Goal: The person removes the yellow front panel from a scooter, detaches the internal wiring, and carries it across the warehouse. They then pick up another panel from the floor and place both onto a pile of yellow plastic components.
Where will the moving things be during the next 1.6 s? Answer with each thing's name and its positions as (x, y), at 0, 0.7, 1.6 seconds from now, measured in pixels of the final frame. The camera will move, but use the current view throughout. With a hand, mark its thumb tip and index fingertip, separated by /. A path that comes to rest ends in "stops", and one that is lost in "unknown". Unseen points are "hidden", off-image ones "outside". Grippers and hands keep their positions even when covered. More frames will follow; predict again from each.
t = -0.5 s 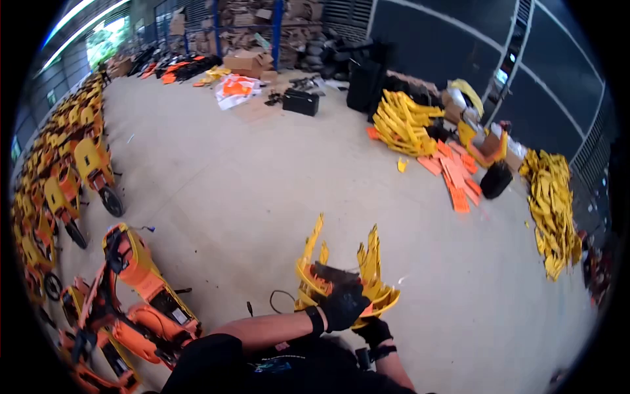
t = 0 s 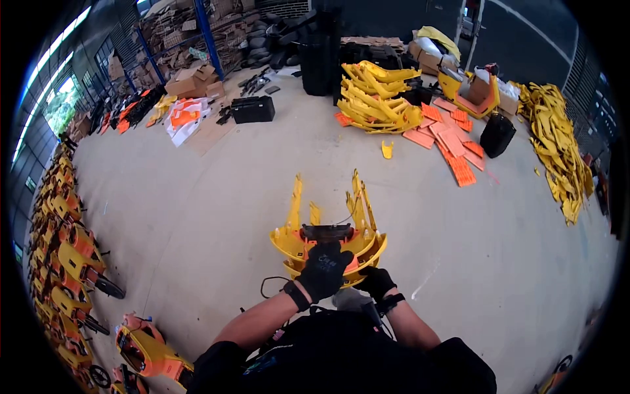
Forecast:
stacked yellow scooter panels: (329, 241) (320, 87) (372, 37)
left hand: (344, 267)/(349, 254) (327, 90)/(331, 80) (362, 37)/(368, 33)
right hand: (364, 266)/(359, 266) (345, 113)/(339, 115) (371, 50)/(371, 53)

